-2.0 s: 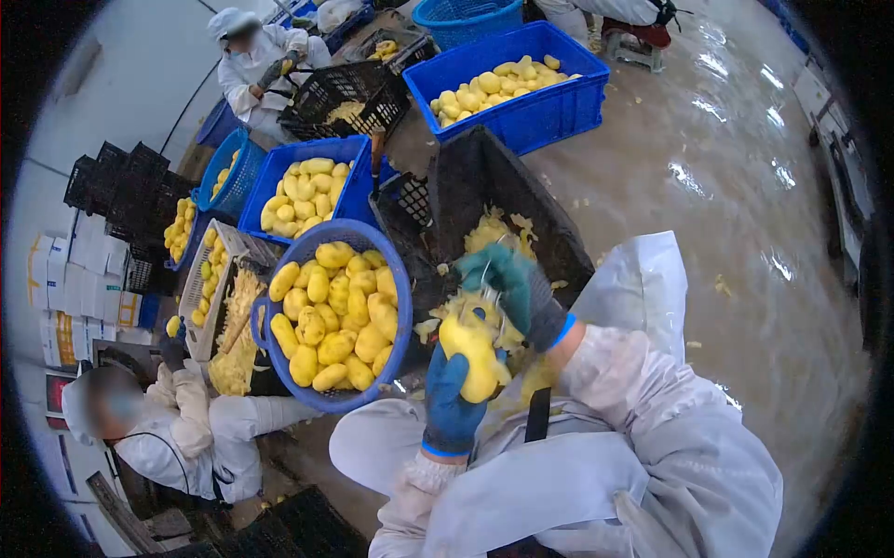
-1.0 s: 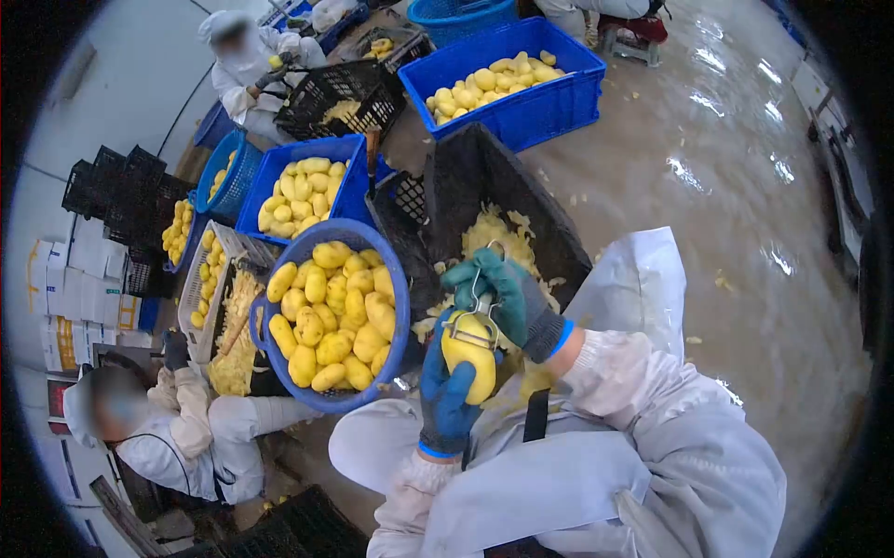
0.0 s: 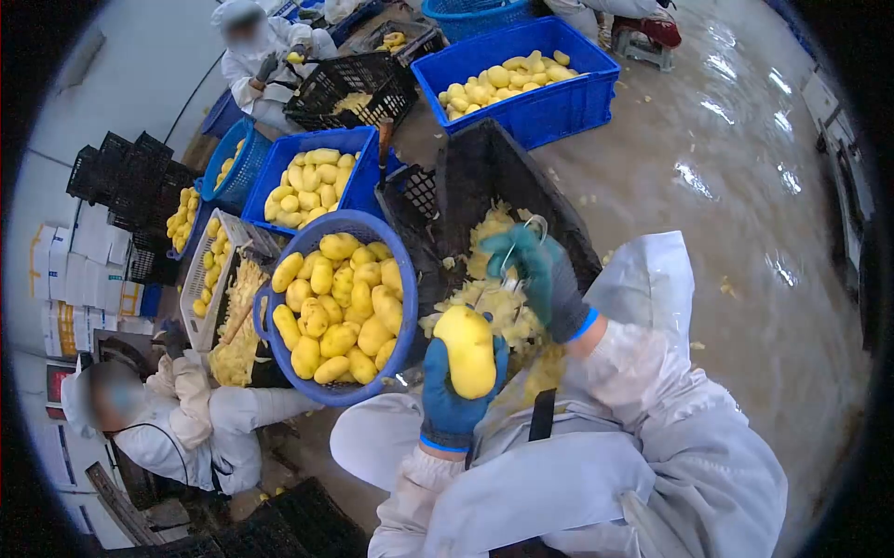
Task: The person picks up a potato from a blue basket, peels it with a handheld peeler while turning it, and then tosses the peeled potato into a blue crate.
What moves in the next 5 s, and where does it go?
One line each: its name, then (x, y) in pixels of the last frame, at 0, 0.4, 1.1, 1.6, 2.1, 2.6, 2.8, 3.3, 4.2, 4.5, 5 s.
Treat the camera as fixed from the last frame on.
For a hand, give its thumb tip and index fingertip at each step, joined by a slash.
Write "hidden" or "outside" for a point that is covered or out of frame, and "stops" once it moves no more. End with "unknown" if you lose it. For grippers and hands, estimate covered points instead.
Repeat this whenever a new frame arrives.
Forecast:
metal handheld peeler: (514, 261) (486, 292) (502, 266) (518, 247) (515, 251) (485, 289) (481, 332) (497, 292) (483, 312) (487, 284) (488, 294)
left hand: (494, 355)/(472, 320) (484, 356)/(466, 322) (495, 349)/(458, 320) (448, 346)/(478, 326) (446, 344)/(471, 318) (502, 341)/(491, 317) (506, 358)/(469, 317) (480, 348)/(473, 316) (500, 350)/(480, 318) (492, 350)/(476, 319) (505, 359)/(484, 322)
right hand: (508, 251)/(488, 252) (501, 253)/(479, 258) (492, 263)/(478, 257) (514, 227)/(494, 240) (516, 223)/(492, 234) (482, 270)/(466, 277) (489, 285)/(471, 281) (502, 260)/(481, 267) (486, 283)/(461, 284) (493, 272)/(470, 265) (501, 258)/(466, 265)

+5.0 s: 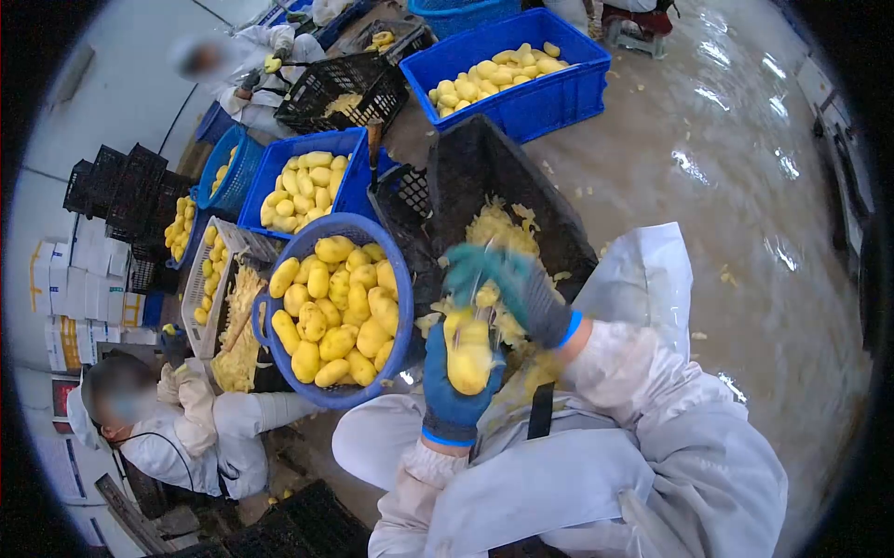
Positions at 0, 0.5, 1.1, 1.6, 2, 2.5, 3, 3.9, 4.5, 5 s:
long yellow potato: (468, 352) (473, 361) (443, 316) (483, 345) (486, 353) (483, 351) (478, 351) (467, 359) (483, 360) (492, 351)
metal handheld peeler: (478, 296) (481, 295) (501, 343) (483, 322) (510, 258) (502, 265) (480, 298) (504, 278) (482, 299) (505, 260)
left hand: (498, 360)/(475, 323) (442, 344)/(459, 312) (421, 334)/(392, 297) (496, 373)/(481, 341) (501, 372)/(473, 332) (491, 367)/(458, 324) (481, 368)/(445, 322) (488, 374)/(460, 339) (493, 371)/(486, 343) (496, 373)/(459, 333)
right hand: (489, 259)/(455, 266) (483, 247)/(459, 258) (503, 287)/(474, 310) (488, 267)/(462, 291) (500, 240)/(490, 251) (496, 245)/(488, 259) (481, 254)/(473, 271) (509, 240)/(491, 254) (490, 261)/(479, 270) (503, 231)/(492, 246)

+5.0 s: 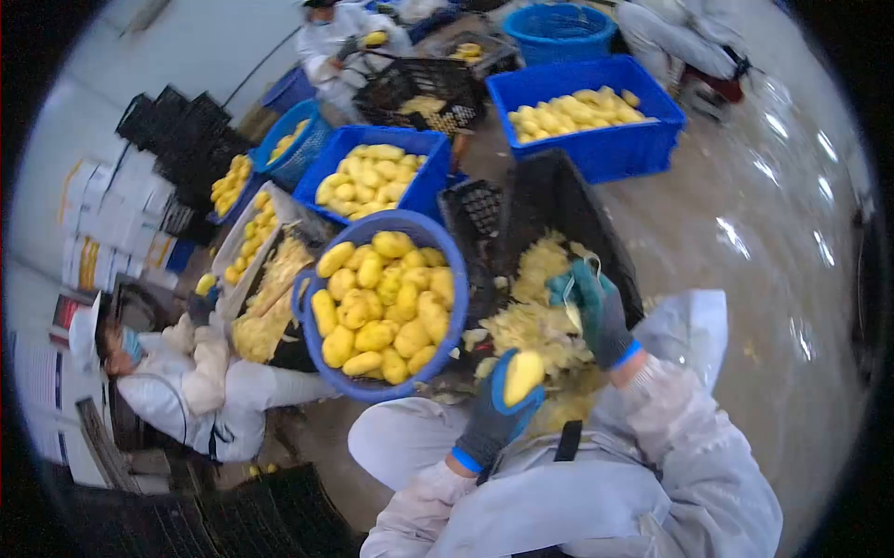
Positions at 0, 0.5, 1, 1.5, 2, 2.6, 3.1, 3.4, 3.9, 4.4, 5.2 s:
long yellow potato: (522, 377) (335, 172) (385, 153) stops
metal handheld peeler: (574, 294) (584, 304) (571, 308) (506, 321) (544, 310) (560, 300) (537, 357) (541, 335) (543, 355) (574, 309) (584, 301)
oval yellow potato: (355, 310) (355, 310) (355, 297) (435, 326) (521, 385) (522, 386) (527, 385) (532, 384) (527, 376) (524, 372) (524, 370)
left hand: (540, 397)/(515, 353) (319, 262)/(307, 242) (374, 306)/(341, 288) (406, 318)/(443, 299) (515, 382)/(523, 349) (521, 384)/(515, 348) (553, 393)/(521, 356) (537, 382)/(529, 354) (539, 373)/(528, 347) (538, 364)/(528, 339) (502, 353)/(523, 343)
right hand: (579, 267)/(565, 278) (590, 261)/(579, 279) (571, 267)/(565, 283) (511, 300)/(498, 298) (544, 300)/(529, 300) (566, 277)/(551, 283) (548, 320)/(530, 321) (554, 312)/(534, 309) (554, 325)/(532, 324) (549, 338)/(540, 307) (584, 297)/(564, 281)

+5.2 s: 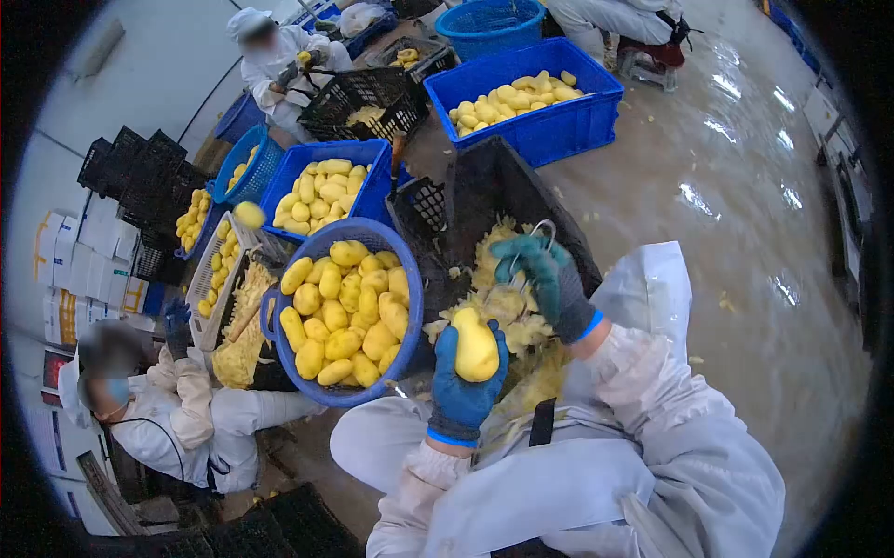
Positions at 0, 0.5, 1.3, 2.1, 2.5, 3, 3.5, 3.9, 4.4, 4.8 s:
metal handheld peeler: (520, 268) (522, 264) (518, 257) (507, 283) (532, 264) (525, 267) (527, 262) (502, 320) (529, 263) (495, 326)
oval yellow potato: (475, 346) (471, 345) (485, 351) (490, 355) (485, 358) (480, 357) (481, 363) (481, 344) (477, 352) (489, 349)
left hand: (451, 333)/(471, 321) (449, 332)/(467, 317) (490, 349)/(488, 329) (509, 360)/(498, 323) (468, 346)/(474, 319) (478, 357)/(456, 319) (454, 351)/(477, 323) (486, 351)/(487, 321) (480, 344)/(476, 320) (519, 355)/(495, 320)
right hand: (519, 264)/(497, 252) (530, 244)/(506, 249) (521, 234)/(499, 235) (510, 258)/(492, 268) (535, 232)/(512, 245) (534, 230)/(511, 239) (539, 223)/(517, 230) (506, 279)/(484, 292) (530, 241)/(509, 247) (490, 290)/(474, 298)

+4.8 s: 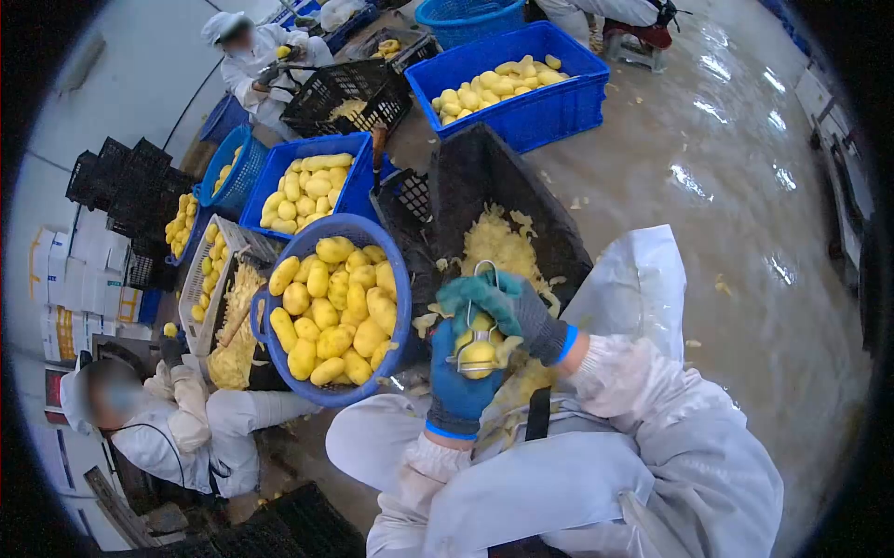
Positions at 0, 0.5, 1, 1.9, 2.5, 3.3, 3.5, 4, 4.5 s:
metal handheld peeler: (479, 322) (505, 264) (512, 253) (514, 260) (504, 276) (515, 260) (500, 270) (486, 300) (487, 290)
left hand: (506, 351)/(479, 316) (462, 335)/(474, 320) (461, 353)/(473, 318) (500, 365)/(463, 314) (454, 364)/(472, 323) (501, 355)/(469, 319) (504, 361)/(470, 322) (497, 353)/(484, 314) (482, 350)/(462, 314)
right hand: (472, 285)/(458, 294) (512, 234)/(490, 248) (513, 228)/(497, 233) (511, 228)/(493, 238) (515, 238)/(490, 252) (517, 225)/(489, 240) (508, 234)/(484, 246) (487, 262)/(465, 283) (487, 243)/(471, 259)

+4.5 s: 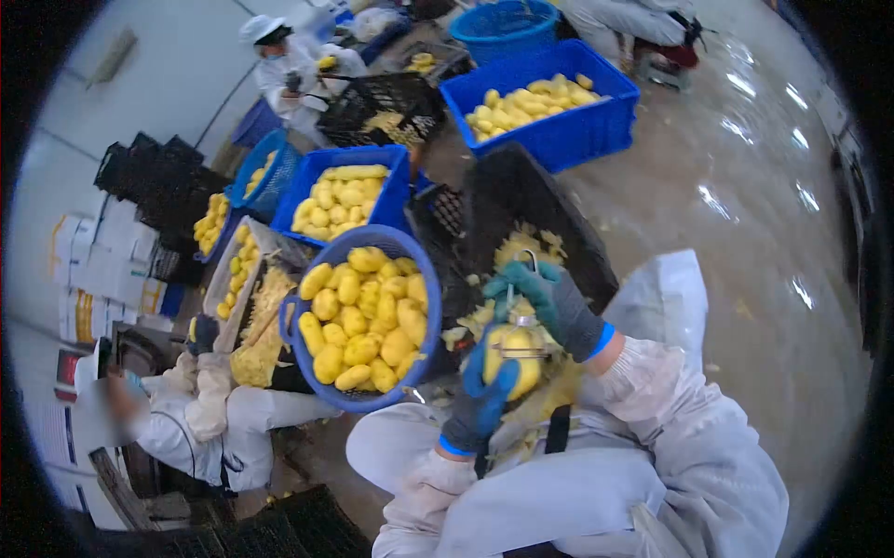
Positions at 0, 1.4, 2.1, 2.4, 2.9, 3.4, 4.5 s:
metal handheld peeler: (520, 307) (510, 324) (539, 285) (531, 289) (535, 284) (534, 286) (544, 291)
oval yellow potato: (511, 360) (497, 352) (478, 355) (482, 356) (481, 368) (487, 365) (492, 359)
left hand: (511, 365)/(493, 329) (513, 348)/(486, 325) (499, 351)/(465, 329) (486, 354)/(474, 328) (515, 364)/(485, 326) (485, 355)/(492, 331) (469, 352)/(472, 323)
right hand: (522, 262)/(506, 277) (519, 298)/(505, 294) (550, 249)/(527, 261) (544, 259)/(524, 272) (540, 257)/(511, 278) (541, 257)/(510, 279) (553, 258)/(526, 275)

